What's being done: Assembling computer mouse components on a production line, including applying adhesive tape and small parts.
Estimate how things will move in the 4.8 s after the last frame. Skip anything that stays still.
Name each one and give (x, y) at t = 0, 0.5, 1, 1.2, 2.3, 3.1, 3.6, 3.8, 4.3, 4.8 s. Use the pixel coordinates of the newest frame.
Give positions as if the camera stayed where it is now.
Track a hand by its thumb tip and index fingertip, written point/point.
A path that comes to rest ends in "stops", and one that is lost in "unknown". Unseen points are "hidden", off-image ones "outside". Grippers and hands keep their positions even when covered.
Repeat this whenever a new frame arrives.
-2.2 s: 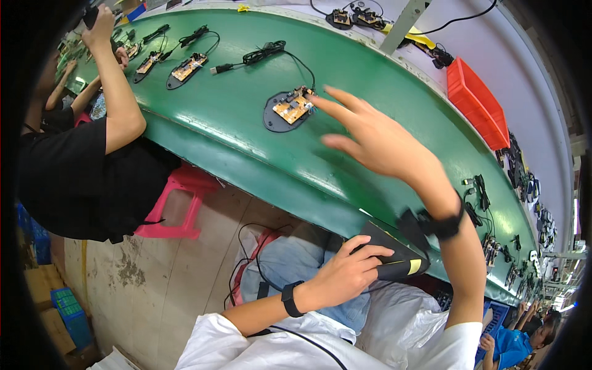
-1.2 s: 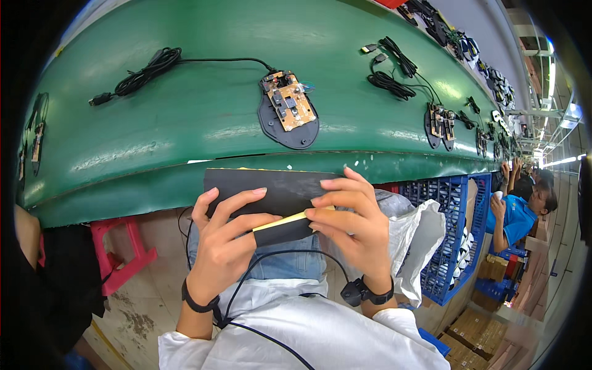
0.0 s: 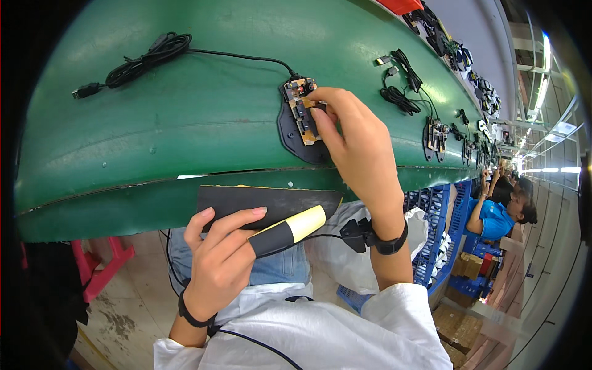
black adhesive sheet with yellow backing: (270, 213) (255, 206) (266, 207) (269, 206) (276, 202) (276, 207) (279, 208) (278, 209) (277, 207) (279, 203)
wired mouse base with circuit board: (303, 118) (303, 118) (303, 118) (303, 118) (303, 118) (303, 118) (303, 118) (303, 118) (366, 131) (395, 157)
small round scroll wheel: hidden hidden hidden hidden (400, 219) (385, 151) (367, 99) (365, 104) stops
small black tape piece: (319, 109) (370, 138) stops
left hand: (249, 247)/(251, 250) (235, 242)/(249, 232) (244, 242)/(254, 233) (246, 242)/(258, 233) (261, 248)/(254, 258) (257, 248)/(253, 259) (261, 251)/(259, 258) (258, 252)/(262, 253) (257, 246)/(254, 260) (270, 245)/(258, 256)
right hand: (317, 113)/(318, 100) (357, 212)/(375, 186) (377, 243)/(382, 237) (391, 242)/(396, 236) (413, 230)/(410, 203) (341, 199)/(345, 172) (362, 110)/(368, 86) (359, 118)/(366, 90) (369, 141)/(372, 122) (379, 168)/(394, 139)

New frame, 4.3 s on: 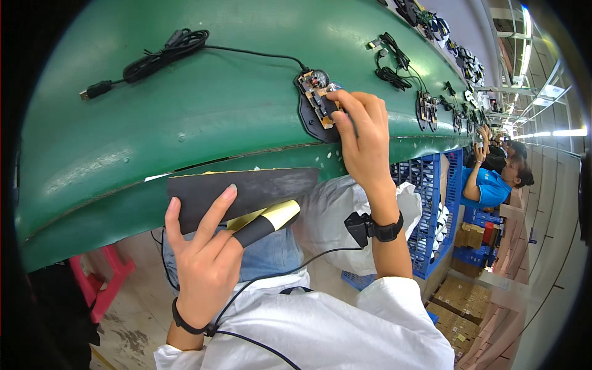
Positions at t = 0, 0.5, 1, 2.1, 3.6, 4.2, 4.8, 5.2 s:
black adhesive sheet with yellow backing: (245, 199) (245, 194) (246, 201) (256, 191) (249, 195) (247, 195) (235, 202) (233, 190)
wired mouse base with circuit board: (319, 104) (374, 107) stops
wired mouse base with circuit board: hidden hidden hidden hidden (255, 101) (255, 101) (259, 103) (288, 97)
small black tape piece: hidden hidden hidden hidden (333, 184) (264, 100) (284, 96) (284, 96)
left hand: (231, 241)/(229, 255) (245, 239)/(232, 251) (257, 262)/(250, 244) (268, 213)/(256, 206) (257, 248)/(244, 236) (256, 246)/(238, 243) (250, 248)/(234, 239) (245, 235)/(231, 224)
right hand: (333, 116)/(332, 95) (347, 142)/(357, 109) (298, 241)/(300, 221) unknown

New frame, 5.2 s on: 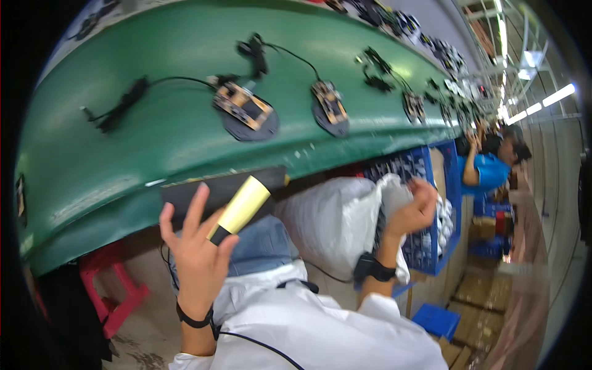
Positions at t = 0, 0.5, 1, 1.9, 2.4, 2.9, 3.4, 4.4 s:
wired mouse base with circuit board: (246, 111) (246, 111) (246, 111) (246, 111) (246, 111) (246, 111) (246, 111) (277, 117)
small round scroll wheel: hidden hidden hidden (267, 168) (280, 174) (259, 177) (292, 93) hidden
left hand: (237, 234)/(225, 226) (242, 244)/(229, 238) (248, 234)/(231, 232) (244, 249)/(229, 241) (244, 254)/(230, 251) (243, 254)/(227, 256) (238, 252)/(224, 254) (235, 251)/(217, 266)
right hand: (415, 185)/(406, 181) (372, 216)/(370, 212) (381, 208)/(377, 201) (270, 179)/(262, 152) (280, 187)/(271, 157) (265, 190)/(256, 167) (296, 104)/(291, 82) (288, 104)/(276, 84)

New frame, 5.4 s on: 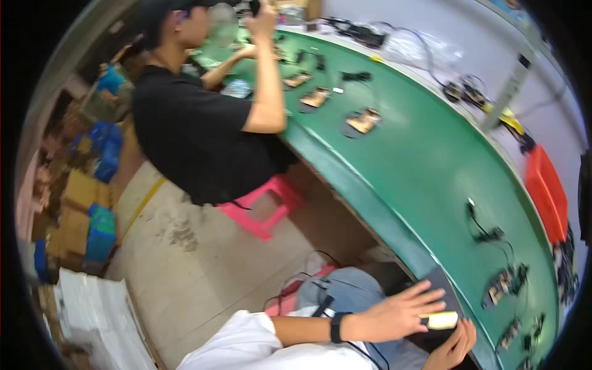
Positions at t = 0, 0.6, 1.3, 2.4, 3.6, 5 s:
black adhesive sheet with yellow backing: (438, 305) (436, 297) (431, 285) (432, 289) stops
left hand: (419, 333)/(429, 318) (412, 327)/(426, 314) (406, 320)/(424, 308) (405, 323)/(413, 315) (404, 329)/(418, 316) (402, 331)/(402, 320)
right hand: (455, 328)/(465, 321) (445, 325)/(465, 301) (442, 319)/(455, 301) (427, 339)/(436, 316) (416, 322)/(424, 313) (431, 318)/(439, 302)

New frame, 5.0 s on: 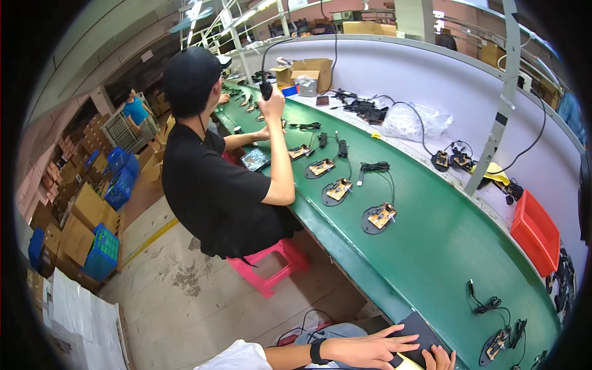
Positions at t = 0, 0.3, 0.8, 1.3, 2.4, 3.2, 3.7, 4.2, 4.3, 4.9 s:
black adhesive sheet with yellow backing: (416, 340) (418, 339) (416, 347) (418, 353) (422, 344) (419, 354) (417, 351) (413, 351) stops
wired mouse base with circuit board: (337, 191) (337, 191) (337, 191) (337, 191) (436, 286) (460, 318) stops
small black tape piece: hidden hidden hidden hidden hidden hidden hidden outside outside (480, 344)
left hand: outside/(391, 367) outside/(377, 364) outside/(379, 366) outside/(392, 366) outside/(403, 367) outside/(387, 367) outside/(386, 365) (378, 368)/(383, 363) outside/(382, 363) (375, 366)/(389, 357)
right hand: (419, 365)/(426, 351) (418, 365)/(425, 351) outside/(425, 357) (390, 259)/(388, 223) (437, 308)/(436, 286) outside/(412, 366) outside outside outside (484, 343)/(485, 344)

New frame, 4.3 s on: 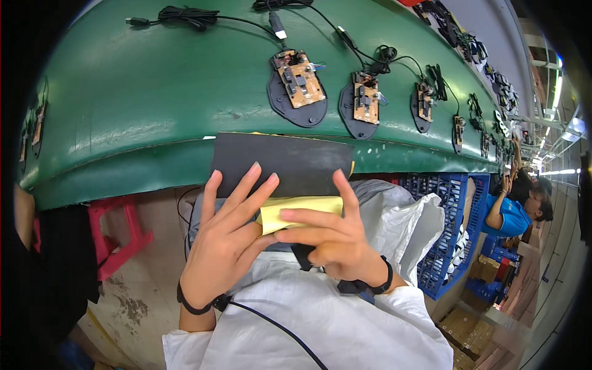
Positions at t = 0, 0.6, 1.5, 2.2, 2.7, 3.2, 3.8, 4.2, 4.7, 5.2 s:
small black tape piece: (303, 256) (374, 105) (379, 108) (401, 117) (401, 117) (401, 117) (401, 117) (401, 117) hidden hidden
small black tape piece: hidden hidden hidden hidden hidden hidden hidden (313, 210) (366, 88) (354, 90)
left hand: (270, 238)/(260, 228) (260, 237)/(259, 212) (257, 233)/(250, 214) (263, 233)/(259, 212) (265, 236)/(269, 223) (258, 227)/(260, 224) (261, 226)/(267, 214) (258, 223)/(262, 215) (253, 210)/(252, 217) (256, 209)/(253, 217)
right hand: (304, 250)/(319, 257) (377, 99)/(378, 98) (379, 112)/(395, 96) (318, 231)/(331, 216) (323, 224)/(322, 194) (320, 218)/(319, 199) (317, 211)/(317, 199) (318, 213)/(321, 206) (375, 89)/(384, 73) (354, 88)/(366, 67)

